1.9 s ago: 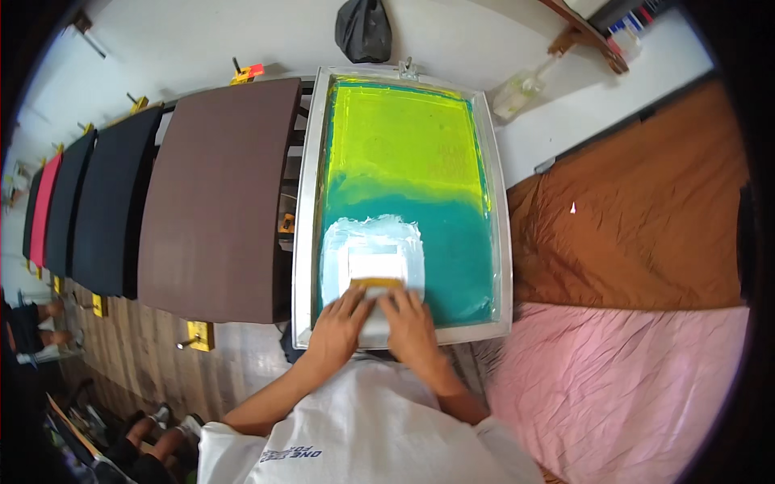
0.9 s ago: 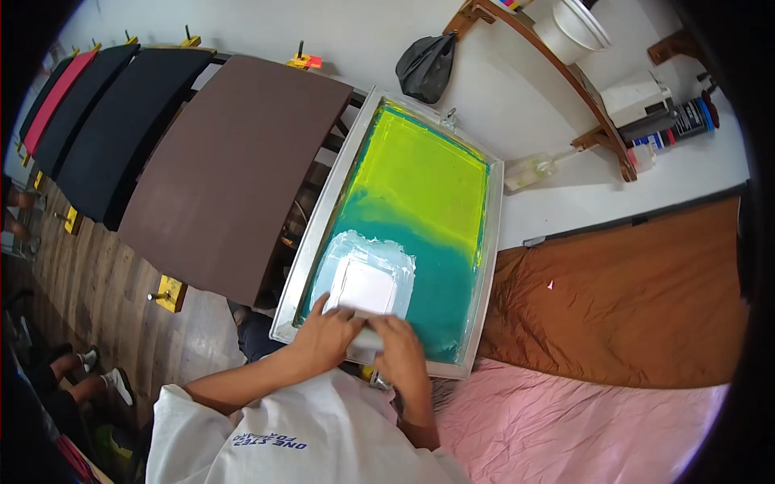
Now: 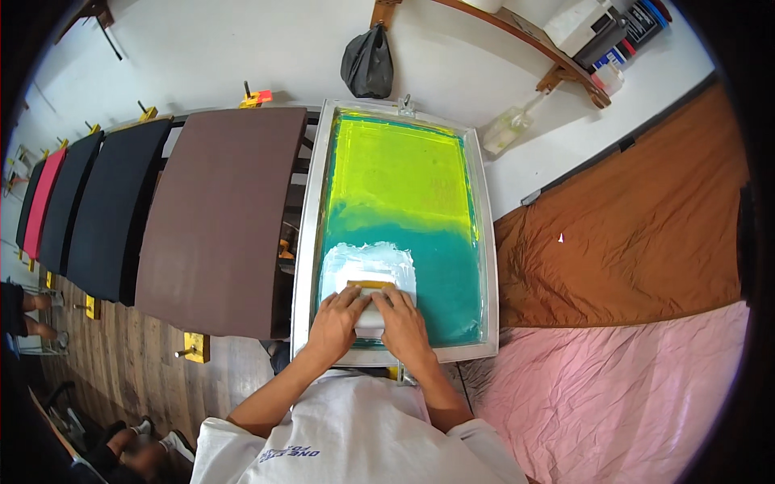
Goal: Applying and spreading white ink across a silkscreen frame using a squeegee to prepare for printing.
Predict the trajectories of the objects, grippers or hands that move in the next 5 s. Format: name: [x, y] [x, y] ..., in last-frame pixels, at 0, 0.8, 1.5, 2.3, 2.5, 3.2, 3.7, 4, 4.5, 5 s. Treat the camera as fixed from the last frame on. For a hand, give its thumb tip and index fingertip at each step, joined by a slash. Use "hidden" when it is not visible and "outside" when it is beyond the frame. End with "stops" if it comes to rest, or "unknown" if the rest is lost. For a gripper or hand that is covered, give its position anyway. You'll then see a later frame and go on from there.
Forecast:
squeegee with metal handle: [371, 307] [367, 317] [367, 329] [368, 344] [368, 347] [369, 309] [369, 303] [370, 348] [373, 344] [373, 292]
left hand: [348, 323]/[368, 294] [339, 337]/[363, 307] [337, 348]/[364, 321] [343, 363]/[366, 334] [344, 365]/[367, 337] [343, 313]/[366, 293] [345, 305]/[367, 285] [346, 364]/[368, 339] [349, 353]/[370, 329] [350, 299]/[367, 283]
right hand: [393, 322]/[378, 295] [383, 325]/[374, 308] [381, 335]/[375, 321] [388, 360]/[378, 333] [386, 366]/[376, 337] [390, 312]/[376, 293] [391, 312]/[378, 292] [390, 363]/[377, 341] [392, 351]/[378, 331] [390, 299]/[380, 283]

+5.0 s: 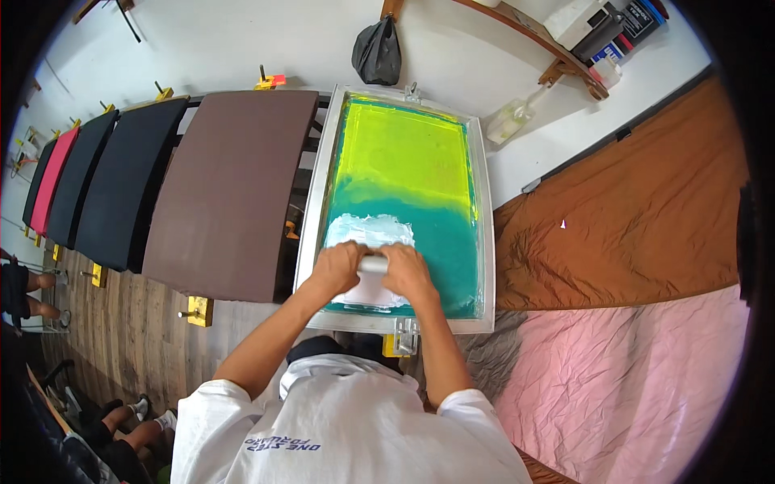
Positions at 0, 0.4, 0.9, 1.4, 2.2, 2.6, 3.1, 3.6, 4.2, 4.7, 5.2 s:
squeegee with metal handle: [373, 263] [372, 275] [369, 297] [370, 229] [376, 276] [382, 287] [379, 293] stops
left hand: [350, 269]/[368, 255] [352, 279]/[358, 269] [347, 303]/[362, 290] [351, 234]/[360, 224] [353, 282]/[365, 271] [355, 288]/[368, 277] [356, 299]/[367, 284] [369, 318]/[366, 289] stops
right hand: [389, 271]/[380, 255] [387, 288]/[377, 274] [387, 304]/[375, 290] [389, 245]/[377, 231] [393, 290]/[381, 273] [420, 318]/[438, 298] [416, 336]/[408, 342] [414, 334]/[408, 344] [412, 330]/[407, 341] stops

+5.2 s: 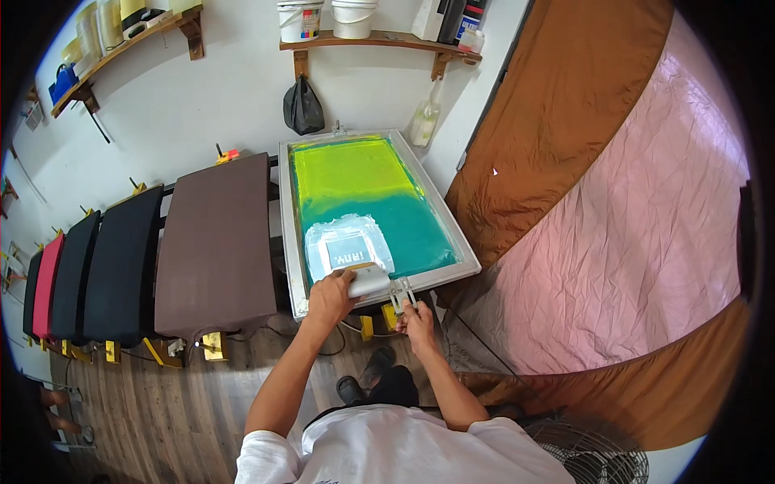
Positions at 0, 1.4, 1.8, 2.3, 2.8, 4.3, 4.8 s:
squeegee with metal handle: [364, 281] [364, 280] [364, 281] [357, 283] [343, 263] [344, 252] [337, 276]
left hand: [362, 297]/[352, 274] [362, 297]/[351, 276] [360, 297]/[352, 277] [343, 293]/[352, 278] [337, 272]/[347, 250] [334, 261]/[343, 248] [321, 285]/[332, 264]
right hand: [404, 300]/[406, 312] [404, 298]/[408, 312] [408, 302]/[408, 316] [373, 292]/[361, 273] [360, 262]/[357, 255] [363, 258]/[357, 252] [353, 276]/[342, 266]

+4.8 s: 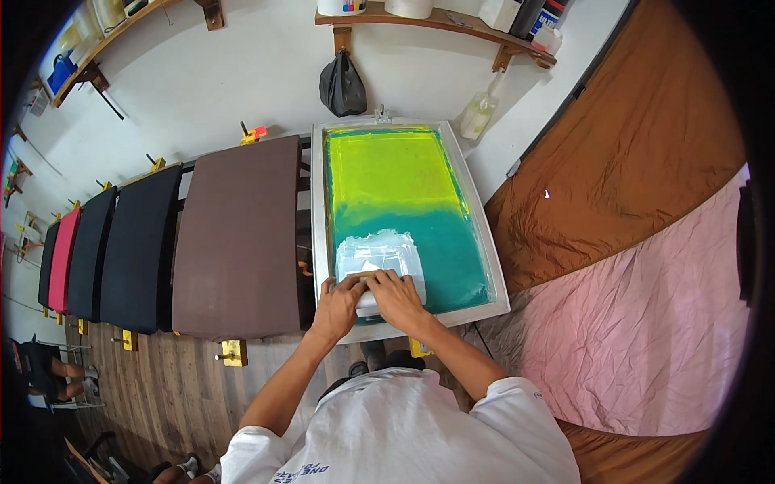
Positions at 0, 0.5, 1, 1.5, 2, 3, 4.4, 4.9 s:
squeegee with metal handle: [367, 294] [386, 300] [394, 258] [393, 306] [374, 263] [387, 312] [392, 261] [390, 277]
left hand: [349, 302]/[363, 281] [375, 307]/[384, 290] [375, 264]/[385, 256] [372, 314]/[382, 303] [355, 269]/[367, 259] [367, 321]/[381, 303] [373, 271]/[381, 260] [372, 289]/[377, 279]
right hand: [383, 297]/[373, 284] [403, 310]/[393, 292] [408, 268]/[401, 258] [410, 312]/[400, 299] [393, 268]/[382, 259] [406, 315]/[392, 301] [407, 266]/[397, 256] [406, 284]/[396, 276]

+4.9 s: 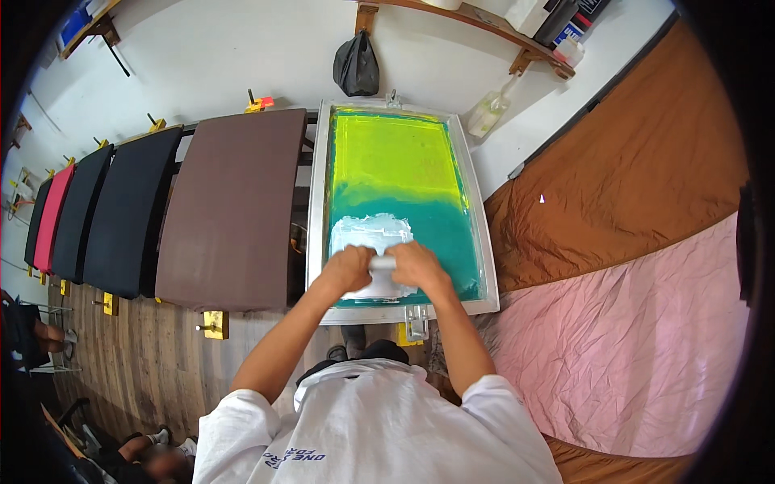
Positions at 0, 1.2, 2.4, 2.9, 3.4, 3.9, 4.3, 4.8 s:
squeegee with metal handle: [383, 263] [388, 304] [379, 300] [373, 292] [370, 232] [376, 245] [377, 262] [374, 244]
left hand: [364, 272]/[369, 263] [369, 311]/[380, 292] [359, 304]/[374, 288] [353, 303]/[370, 285] [353, 238]/[362, 228] [356, 251]/[367, 240] [357, 268]/[367, 258] [356, 253]/[365, 241]
right hand: [398, 271]/[389, 262] [404, 310]/[390, 290] [394, 302]/[383, 286] [389, 299]/[377, 282] [387, 240]/[374, 231] [391, 257]/[379, 242] [393, 275]/[380, 259] [389, 257]/[381, 245]

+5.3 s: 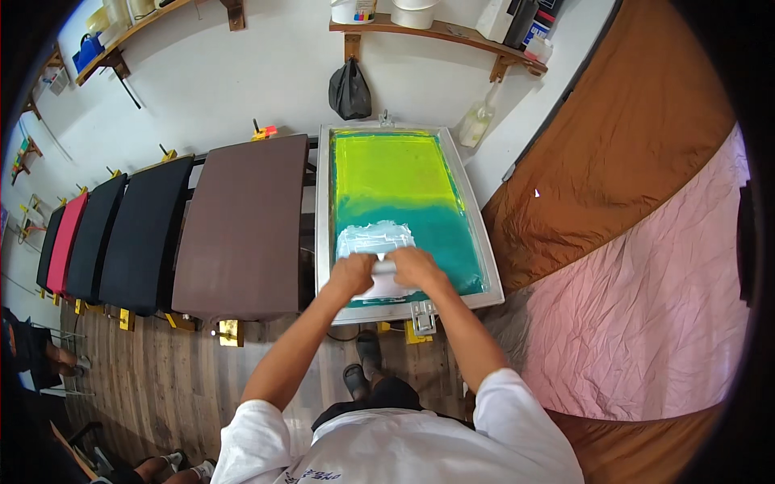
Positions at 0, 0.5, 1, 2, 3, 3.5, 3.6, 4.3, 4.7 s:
squeegee with metal handle: [384, 266] [378, 250] [386, 288] [387, 304] stops
left hand: [366, 274]/[372, 266] [362, 255]/[371, 246] [368, 289]/[376, 282] [333, 304]/[325, 307] [312, 284]/[317, 302] stops
right hand: [398, 275]/[388, 267] [394, 257]/[382, 247] [402, 293]/[388, 279] [471, 297]/[478, 279] [490, 268]/[489, 285] [494, 265]/[491, 281] stops

